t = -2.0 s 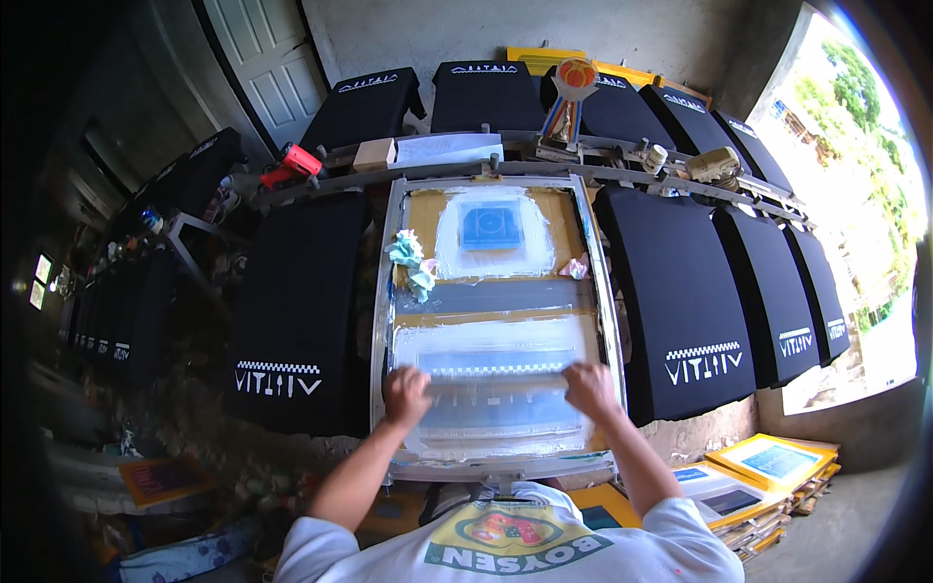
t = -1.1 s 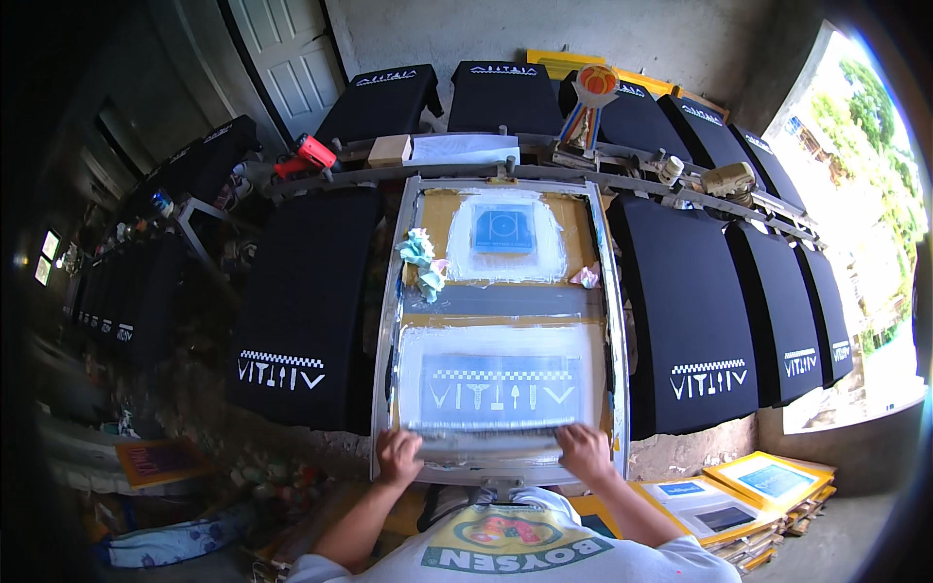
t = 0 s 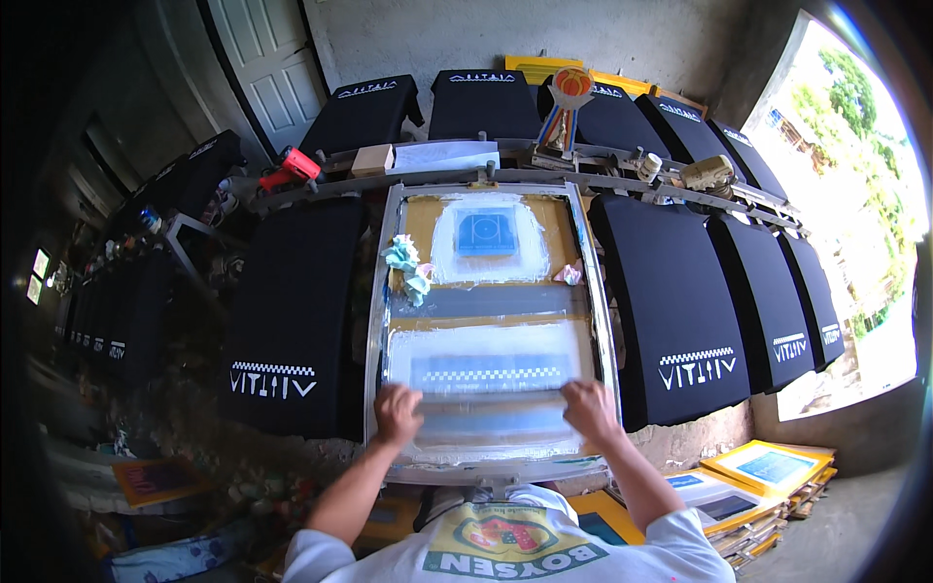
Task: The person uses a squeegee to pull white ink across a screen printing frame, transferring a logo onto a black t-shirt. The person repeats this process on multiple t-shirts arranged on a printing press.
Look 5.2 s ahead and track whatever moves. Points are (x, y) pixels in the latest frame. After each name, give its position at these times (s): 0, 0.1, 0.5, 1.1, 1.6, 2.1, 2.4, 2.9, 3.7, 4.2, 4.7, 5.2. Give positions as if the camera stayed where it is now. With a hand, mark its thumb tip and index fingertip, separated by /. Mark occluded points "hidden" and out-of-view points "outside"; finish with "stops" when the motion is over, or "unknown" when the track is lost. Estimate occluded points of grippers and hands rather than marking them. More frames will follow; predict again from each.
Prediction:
ink-stained squeegee: (491, 398) (489, 366) (489, 357) (490, 430) (488, 358) (491, 389) (492, 374) (488, 432) (496, 469) (496, 469) (499, 470) (551, 458)
metal screen printing frame: (488, 318) (488, 318) (488, 318) (488, 318) (488, 318) (488, 318) (488, 318) (488, 318) (488, 318) (488, 318) (491, 318) (557, 296)
left hand: (411, 405)/(417, 399) (412, 370)/(416, 367) (415, 361)/(422, 356) (416, 428)/(420, 426) (414, 363)/(419, 361) (412, 391)/(420, 388) (416, 377)/(421, 377) (414, 433)/(419, 432) (369, 455)/(363, 439) (367, 420)/(370, 438) (364, 422)/(368, 447) (409, 402)/(407, 428)
right hand: (574, 401)/(567, 398) (571, 369)/(564, 362) (562, 362)/(557, 355) (566, 429)/(560, 420) (565, 361)/(555, 356) (574, 390)/(565, 388) (567, 375)/(558, 369) (567, 432)/(561, 423) (594, 462)/(592, 443) (621, 416)/(614, 428) (628, 415)/(623, 430) (673, 417)/(665, 430)

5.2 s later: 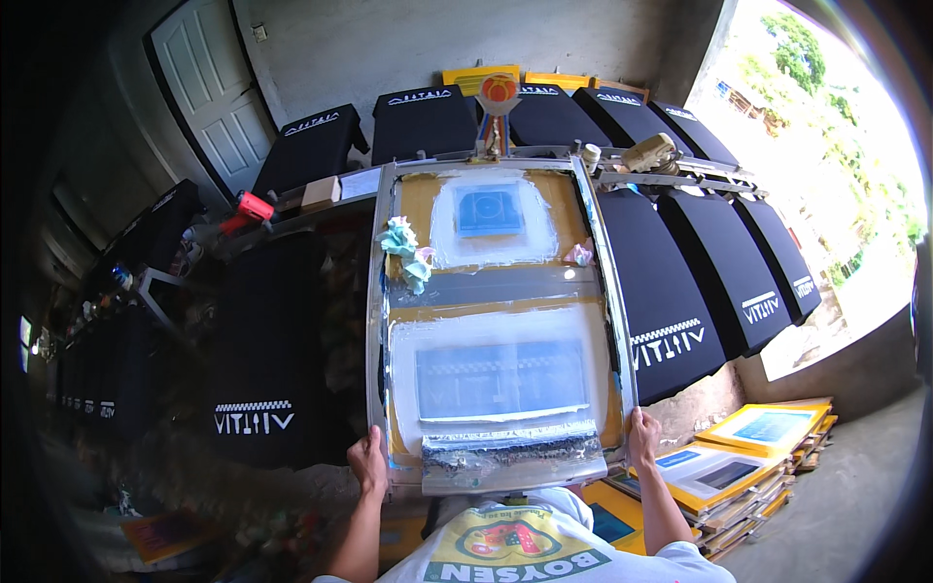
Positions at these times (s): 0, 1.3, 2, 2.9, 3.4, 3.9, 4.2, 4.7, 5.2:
ink-stained squeegee: (513, 465) (668, 442) (675, 430) (680, 433) (677, 434) (677, 434) (675, 426) (656, 344) (667, 399)
metal screen printing frame: (494, 308) (642, 311) (638, 303) (651, 308) (649, 309) (665, 305) stops
left hand: (369, 428)/(373, 453) (551, 437)/(551, 457) (571, 428)/(566, 449) (575, 427)/(573, 446) (572, 421)/(560, 442) (626, 457)/(618, 445) (645, 450)/(654, 436) (628, 356)/(635, 354) (635, 411)/(644, 407)
right hand: (635, 408)/(630, 421) (738, 380)/(732, 393) (738, 365)/(734, 383) (738, 367)/(735, 381) (734, 366)/(731, 378) (734, 405)/(731, 385) (733, 412)/(727, 397) (714, 334)/(710, 333) (724, 374)/(719, 373)

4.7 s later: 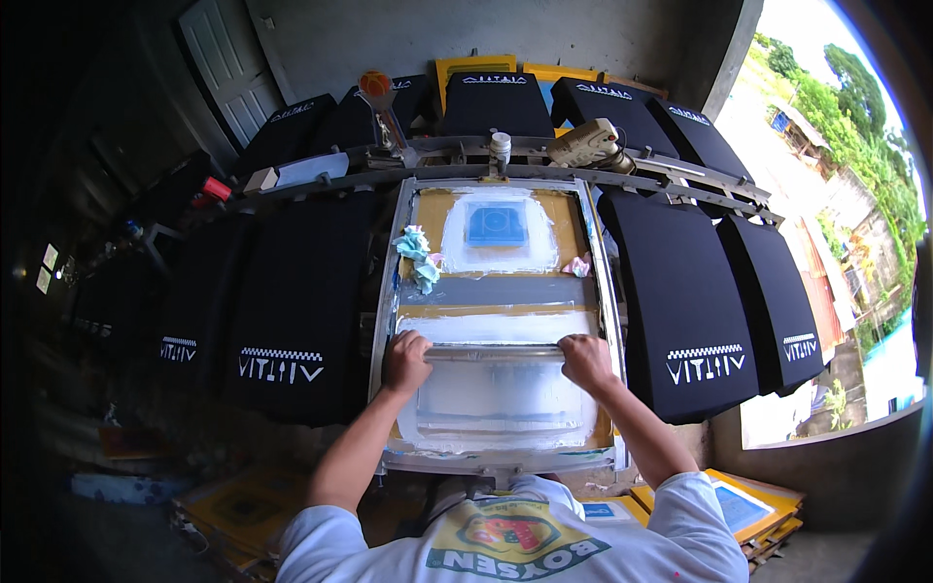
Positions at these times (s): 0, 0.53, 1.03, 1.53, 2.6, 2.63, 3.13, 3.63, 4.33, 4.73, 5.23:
ink-stained squeegee: (494, 353) (492, 419) (492, 360) (487, 348) (502, 386) (502, 401) (495, 358) (497, 335) (499, 353) (494, 443) (496, 463)
left hand: (420, 354)/(423, 354) (414, 415)/(419, 413) (418, 361)/(420, 359) (412, 353)/(414, 350) (429, 379)/(431, 378) (426, 397)/(429, 396) (416, 361)/(422, 360) (416, 334)/(420, 336) (425, 350)/(430, 350) (422, 439)/(425, 438) (423, 460)/(428, 458)
right hand: (571, 356)/(565, 354) (570, 410)/(564, 408) (569, 361)/(561, 359) (566, 352)/(562, 350) (581, 382)/(575, 378) (581, 400)/(575, 396) (574, 367)/(568, 352) (573, 344)/(568, 340) (573, 362)/(569, 359) (568, 450)/(564, 430) (571, 469)/(569, 451)

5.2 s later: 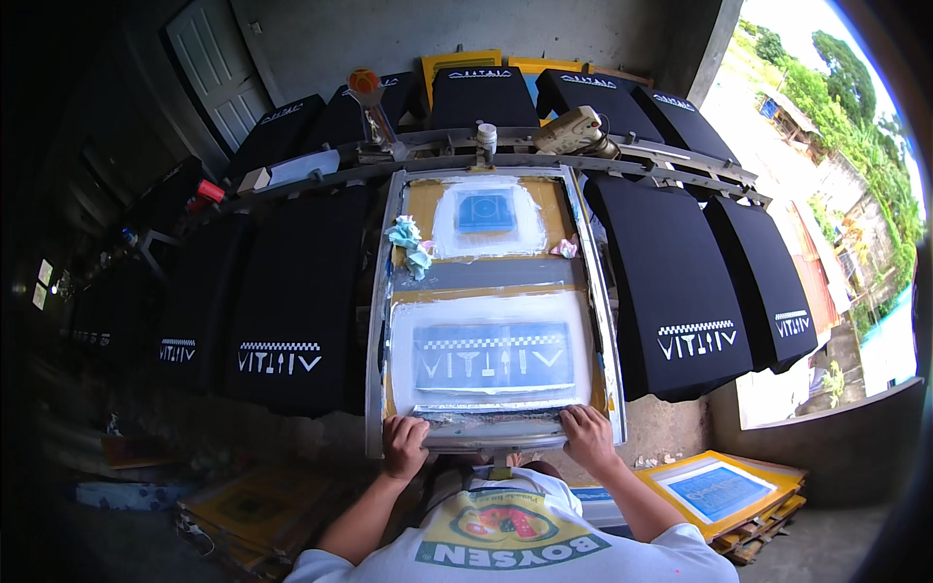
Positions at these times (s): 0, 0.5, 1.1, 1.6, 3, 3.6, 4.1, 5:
ink-stained squeegee: (494, 430) (500, 435) (499, 437) (505, 437) (865, 369) (862, 494) outside (837, 520)
metal screen printing frame: (488, 291) (490, 283) (490, 288) (499, 273) (835, 180) (888, 317) (824, 374) (872, 376)
left hand: (422, 428)/(427, 425) (371, 400)/(370, 407) (368, 396)/(371, 415) (364, 391)/(372, 411) (839, 323)/(847, 370) (849, 538)/(842, 555) outside (805, 565)/outside
right hand: (568, 434)/(565, 415) (622, 398)/(624, 389) (627, 386)/(620, 397) (640, 382)/(631, 395) (877, 320)/(869, 334) (884, 415)/(874, 423) (836, 490)/(821, 500) (870, 446)/(861, 457)

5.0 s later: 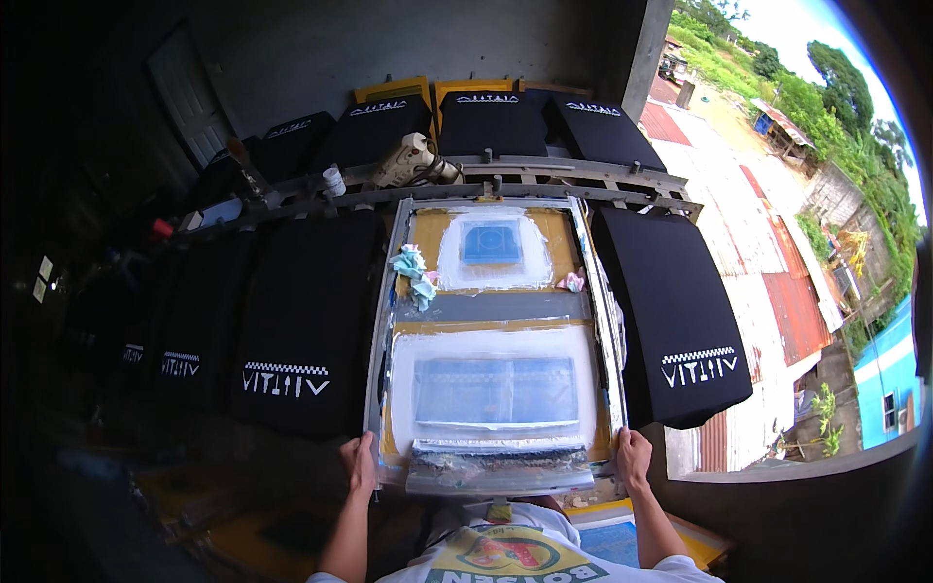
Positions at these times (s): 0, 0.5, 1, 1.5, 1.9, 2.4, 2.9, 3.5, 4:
ink-stained squeegee: (500, 472) (559, 419) (515, 457) (515, 457) (515, 457) (517, 372) (517, 281) (508, 310) (518, 335)
metal screen printing frame: (493, 324) (548, 294) (542, 281) (532, 314) (500, 312) stops
left hand: (366, 433)/(366, 453) (441, 391)/(443, 412) (442, 371)/(441, 391) (428, 407)/(426, 423) (431, 456)/(429, 439) (459, 374)/(464, 366) (461, 282)/(466, 281) (449, 313)/(452, 312) (458, 334)/(462, 329)
right hand: (625, 427)/(621, 439) (655, 379)/(651, 390) (646, 363)/(642, 375) (643, 396)/(637, 407) (603, 450)/(607, 427) (574, 375)/(570, 364) (576, 286)/(570, 286) (571, 314)/(567, 312) (577, 331)/(573, 330)

